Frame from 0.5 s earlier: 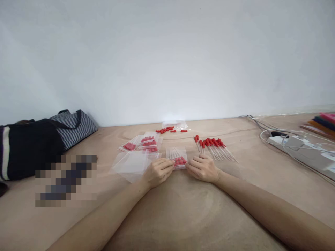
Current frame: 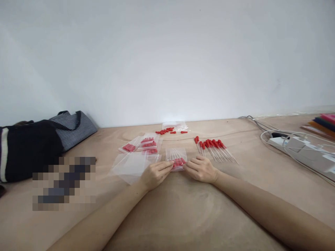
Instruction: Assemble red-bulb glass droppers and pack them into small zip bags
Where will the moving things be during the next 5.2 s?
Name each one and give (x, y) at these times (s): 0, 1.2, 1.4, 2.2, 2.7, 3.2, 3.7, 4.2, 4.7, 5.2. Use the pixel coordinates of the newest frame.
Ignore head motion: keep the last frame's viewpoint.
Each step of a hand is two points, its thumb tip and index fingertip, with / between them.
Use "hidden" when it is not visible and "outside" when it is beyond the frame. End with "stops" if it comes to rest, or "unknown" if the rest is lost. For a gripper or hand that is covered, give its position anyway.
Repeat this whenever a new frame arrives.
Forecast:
zip bag filled with red droppers: (176, 159) (177, 158) (177, 158) (178, 160) (174, 151) (169, 143) stops
clear zip bag: (133, 165) (133, 165) (133, 165) (133, 165) (140, 166) (138, 165) (168, 177) (167, 181) (167, 186) (167, 186)
red-bulb glass dropper: hidden hidden hidden hidden hidden hidden hidden (202, 148) (206, 152) (200, 164)
left hand: (171, 169)/(175, 168) (169, 169)/(174, 169) (169, 170)/(175, 169) (171, 169)/(167, 173) (141, 171)/(144, 163) (141, 170)/(140, 174) (167, 181)/(162, 187) (182, 202)/(181, 176) (188, 206)/(180, 169) (187, 203)/(178, 168)
right hand: (186, 168)/(185, 168) (177, 170)/(179, 172) (177, 171)/(179, 172) (190, 166)/(191, 170) (185, 156)/(186, 160) (187, 164)/(188, 166) (202, 155)/(203, 156) (194, 143)/(196, 143) (201, 150)/(204, 140) (199, 159)/(203, 149)

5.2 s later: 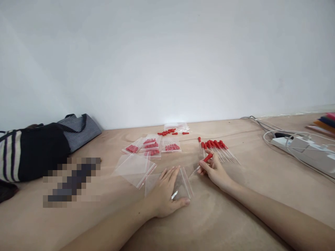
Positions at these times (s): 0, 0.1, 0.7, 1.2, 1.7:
clear zip bag: (169, 185) (170, 185) (170, 185) (179, 183) (180, 183)
red-bulb glass dropper: (202, 165) (201, 165) (188, 180) (191, 184) (186, 188)
left hand: (188, 203)/(180, 169) (188, 203)/(180, 169) (188, 201)/(184, 168) (182, 207)/(184, 175) (177, 198)/(181, 180)
right hand: (200, 159)/(204, 150) (200, 160)/(203, 151) (195, 169)/(195, 166) (200, 181)/(203, 178) (197, 186)/(194, 187)

